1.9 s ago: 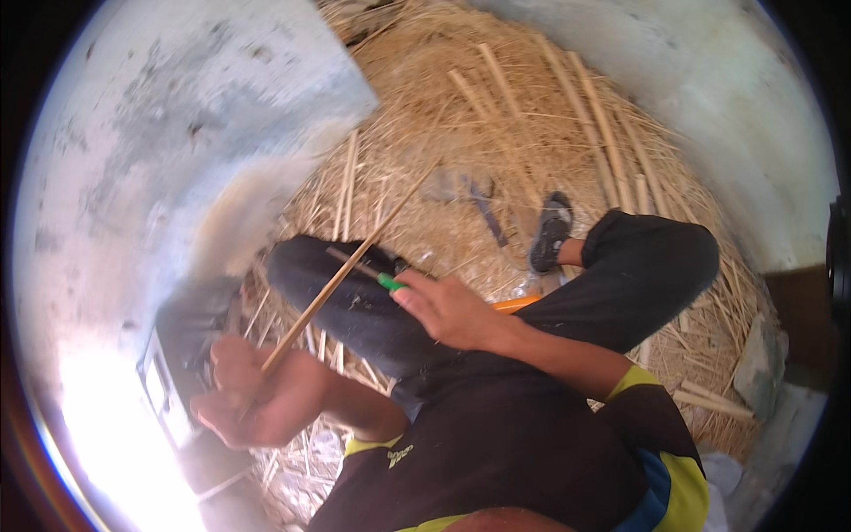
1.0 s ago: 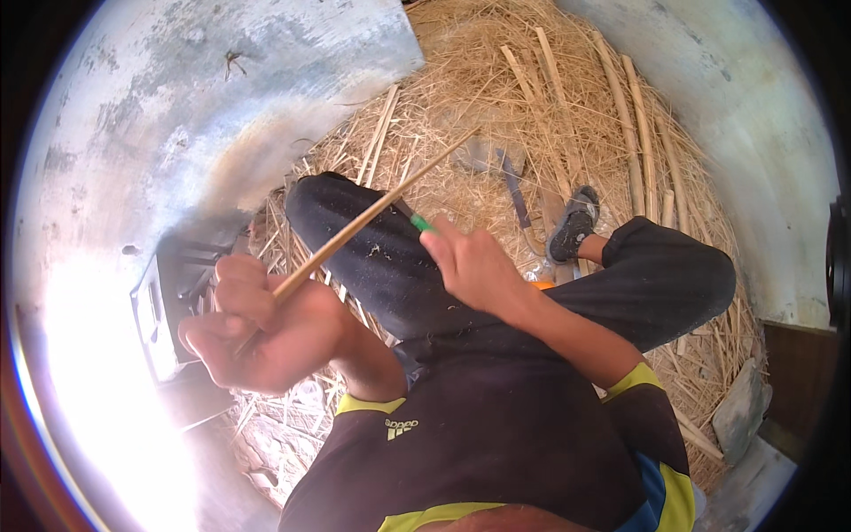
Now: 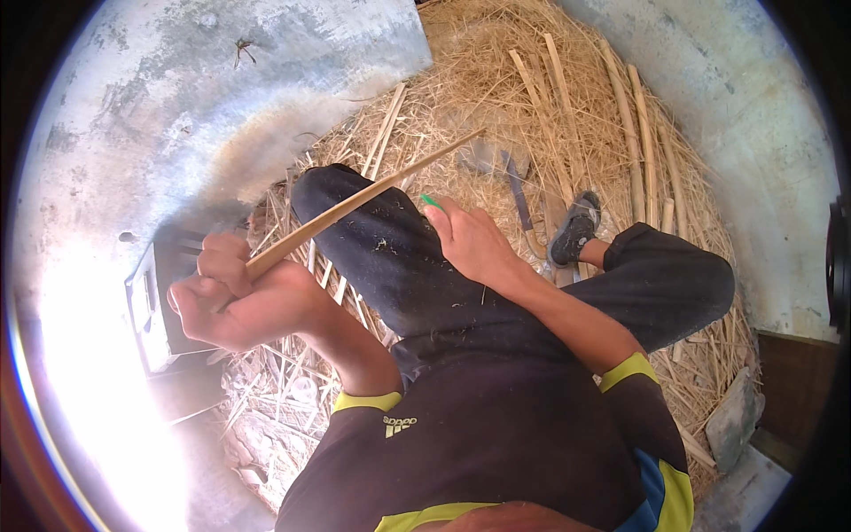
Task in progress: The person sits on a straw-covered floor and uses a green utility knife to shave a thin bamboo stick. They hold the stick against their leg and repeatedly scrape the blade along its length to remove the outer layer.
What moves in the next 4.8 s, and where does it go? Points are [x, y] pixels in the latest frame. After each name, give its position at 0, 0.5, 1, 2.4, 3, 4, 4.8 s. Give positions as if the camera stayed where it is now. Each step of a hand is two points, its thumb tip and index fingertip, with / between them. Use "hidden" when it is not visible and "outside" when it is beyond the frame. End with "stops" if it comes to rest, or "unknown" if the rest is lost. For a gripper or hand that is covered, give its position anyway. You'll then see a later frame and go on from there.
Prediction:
thin bamboo stick: [371, 192] [366, 189] [366, 186] [371, 174] [400, 177] [388, 185] [397, 185]
green-handled utility knife: [425, 199] [421, 197] [415, 198] [426, 182] [419, 200] [449, 181] [470, 161]
left hand: [179, 290]/[218, 302] [180, 286]/[218, 306] [169, 279]/[211, 305] [164, 263]/[203, 283] [199, 281]/[223, 297] [189, 269]/[211, 293] [182, 269]/[211, 291]
right hand: [429, 212]/[436, 211] [427, 209]/[438, 216] [425, 205]/[436, 205] [428, 192]/[437, 206] [431, 211]/[448, 221] [446, 188]/[462, 199] [456, 170]/[470, 179]

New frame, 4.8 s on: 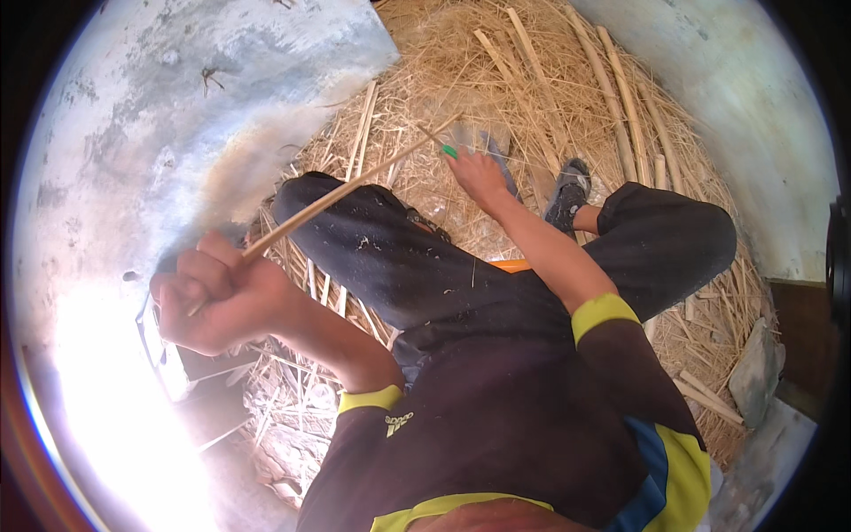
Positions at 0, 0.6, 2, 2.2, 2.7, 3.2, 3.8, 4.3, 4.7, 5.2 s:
thin bamboo stick: [355, 184] [350, 169] [333, 163] [336, 167] [341, 173] [352, 173] [368, 166] [361, 172] [368, 162] [360, 159]
green-handled utility knife: [445, 149] [424, 151] [374, 159] [389, 182] [366, 204] [368, 240] [380, 224] [379, 200] [385, 196] [365, 212]
left hand: [169, 294]/[198, 310] [155, 278]/[188, 292] [137, 276]/[172, 285] [139, 292]/[171, 287] [150, 292]/[196, 293] [185, 280]/[224, 298] [185, 273]/[220, 292] [151, 283]/[212, 301] [145, 285]/[214, 300] [147, 298]/[203, 288]
right hand: [432, 159]/[449, 166] [422, 159]/[435, 172] [383, 166]/[392, 166] [383, 196]/[395, 196] [376, 220]/[396, 219] [392, 248]/[420, 244] [395, 234]/[409, 232] [399, 209]/[411, 208] [391, 220]/[404, 214] [385, 219]/[401, 215]

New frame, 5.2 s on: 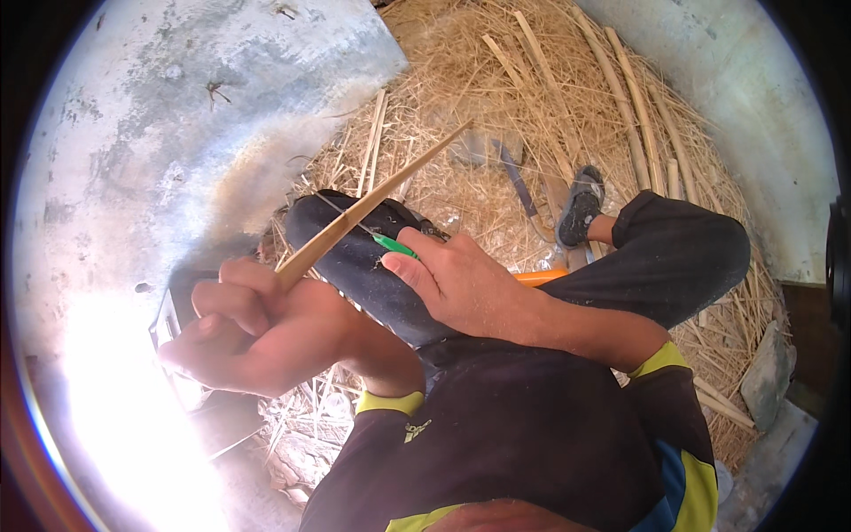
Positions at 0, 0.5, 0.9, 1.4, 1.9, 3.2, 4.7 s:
thin bamboo stick: [374, 198] [297, 234] [288, 265] [319, 266] [309, 275] [359, 245] [356, 229]
green-handled utility knife: [380, 239] [428, 200] [421, 232] [413, 232] [418, 229] [394, 265] [415, 221]
left hand: [166, 348]/[222, 335] [189, 337]/[230, 323] [200, 373]/[263, 359] [220, 372]/[266, 371] [218, 373]/[259, 371] [231, 394]/[278, 390] [228, 379]/[261, 385]
right hand: [401, 248]/[417, 241] [434, 215]/[438, 207] [430, 241]/[432, 232] [415, 253]/[435, 255] [416, 250]/[438, 250] [414, 274]/[438, 278] [412, 242]/[434, 246]

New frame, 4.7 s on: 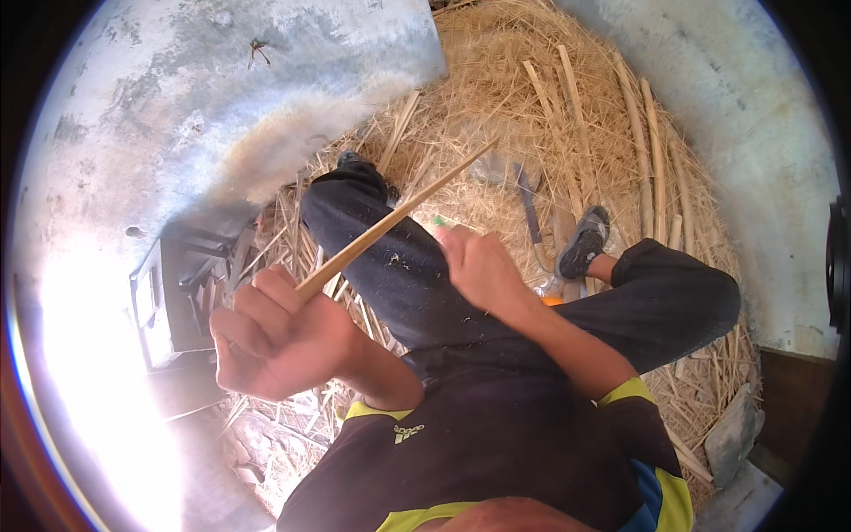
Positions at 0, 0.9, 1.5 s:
green-handled utility knife: [439, 222] [448, 214] [453, 211]
left hand: [230, 343]/[262, 355] [221, 338]/[262, 355] [199, 316]/[242, 342]
right hand: [433, 241]/[451, 250] [446, 228]/[459, 248] [444, 224]/[460, 241]

